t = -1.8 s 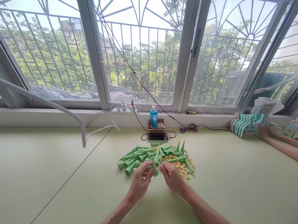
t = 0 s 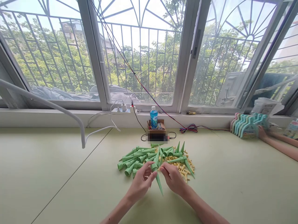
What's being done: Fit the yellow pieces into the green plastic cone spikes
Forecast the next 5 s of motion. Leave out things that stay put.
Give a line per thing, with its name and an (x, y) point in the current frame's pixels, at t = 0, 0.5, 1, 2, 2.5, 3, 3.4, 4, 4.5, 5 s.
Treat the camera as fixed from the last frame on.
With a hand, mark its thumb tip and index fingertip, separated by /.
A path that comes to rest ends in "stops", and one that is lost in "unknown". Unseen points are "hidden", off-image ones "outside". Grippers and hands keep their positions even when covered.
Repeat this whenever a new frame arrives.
green plastic cone spike: (157, 175) (157, 174) (154, 170) (155, 174) (155, 172) (156, 167) (156, 168) (157, 172) (158, 174) (157, 170)
left hand: (158, 170)/(157, 165) (155, 167)/(154, 161) (150, 162)/(153, 190) (154, 166)/(158, 181) (158, 172)/(159, 175) (157, 169)/(156, 165) (155, 166)/(159, 183) (157, 169)/(157, 177) (159, 172)/(158, 173) (158, 173)/(160, 166)

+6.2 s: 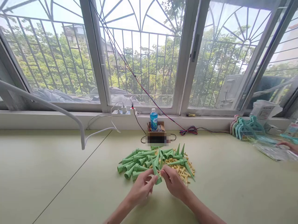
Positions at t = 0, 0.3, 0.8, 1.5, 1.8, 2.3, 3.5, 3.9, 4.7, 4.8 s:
green plastic cone spike: (157, 176) (157, 175) (158, 168) (157, 177) (157, 174) (158, 169) (156, 175) (157, 175) (158, 171) (158, 171)
left hand: (160, 175)/(161, 178) (159, 177)/(162, 175) (157, 170)/(156, 171) (158, 172)/(157, 182) (158, 174)/(160, 169) (154, 167)/(156, 178) (155, 169)/(157, 184) (159, 175)/(157, 179) (159, 176)/(161, 169) (159, 176)/(161, 170)

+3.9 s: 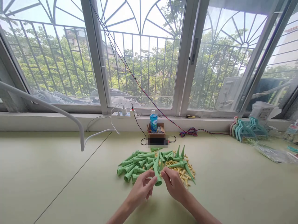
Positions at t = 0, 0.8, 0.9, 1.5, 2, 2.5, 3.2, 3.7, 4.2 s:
green plastic cone spike: (157, 177) (158, 174) (158, 174) (157, 170) (155, 175) (155, 175) (157, 182) (156, 177) (155, 175)
left hand: (159, 177)/(157, 181) (159, 178)/(161, 172) (159, 179)/(161, 172) (157, 174)/(154, 176) (152, 168)/(155, 185) (154, 171)/(156, 186) (160, 178)/(155, 183) (160, 182)/(161, 177) (159, 178)/(158, 172)
right hand: (162, 172)/(165, 181) (163, 171)/(167, 180) (163, 171)/(167, 180) (163, 171)/(162, 178) (161, 173)/(157, 177) (160, 174)/(160, 181) (161, 173)/(164, 183) stops

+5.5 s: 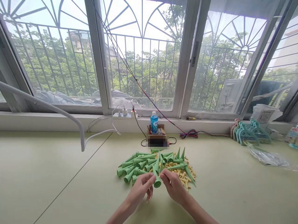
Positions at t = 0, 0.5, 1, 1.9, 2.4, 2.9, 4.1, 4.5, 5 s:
green plastic cone spike: (157, 180) (157, 178) (157, 178) (157, 178) (157, 178) (158, 178) (155, 174) (156, 173) (155, 177)
left hand: (158, 176)/(154, 186) (160, 180)/(160, 183) (161, 182)/(159, 184) (160, 183)/(157, 184) (160, 183)/(158, 184) (161, 184)/(160, 185) (157, 176)/(157, 175) (153, 169)/(153, 189) (155, 172)/(156, 191)

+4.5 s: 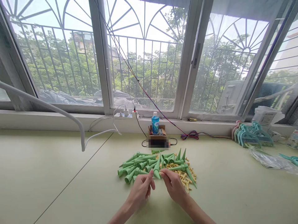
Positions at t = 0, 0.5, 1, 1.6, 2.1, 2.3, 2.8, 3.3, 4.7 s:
green plastic cone spike: (157, 174) (156, 177) (156, 178) (157, 180) (157, 182) (157, 183) (157, 178) (157, 172) (155, 181)
left hand: (154, 170)/(154, 190) (156, 173)/(156, 192) (156, 174)/(156, 192) (157, 174)/(157, 189) (159, 179)/(153, 186) (159, 180)/(155, 185) (159, 181)/(162, 175) (158, 177)/(155, 174) (155, 172)/(157, 193)
right hand: (163, 173)/(160, 178) (161, 175)/(159, 182) (161, 175)/(159, 182) (161, 175)/(160, 183) (161, 176)/(163, 184) (162, 176)/(164, 184) (162, 175)/(166, 184) (163, 175)/(162, 182) (161, 177)/(157, 183)

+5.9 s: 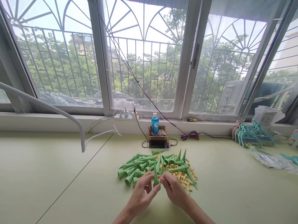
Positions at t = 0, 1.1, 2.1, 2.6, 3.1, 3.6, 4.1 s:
left hand: (161, 184)/(162, 184) (156, 172)/(157, 194) (158, 176)/(157, 192) (160, 180)/(155, 191) (161, 181)/(155, 187) (161, 185)/(159, 185) (161, 183)/(160, 181)
right hand: (162, 178)/(167, 187) (162, 176)/(161, 183) (162, 177)/(162, 184) (163, 177)/(163, 184) (163, 176)/(164, 185) (163, 177)/(165, 186) (164, 177)/(166, 186)

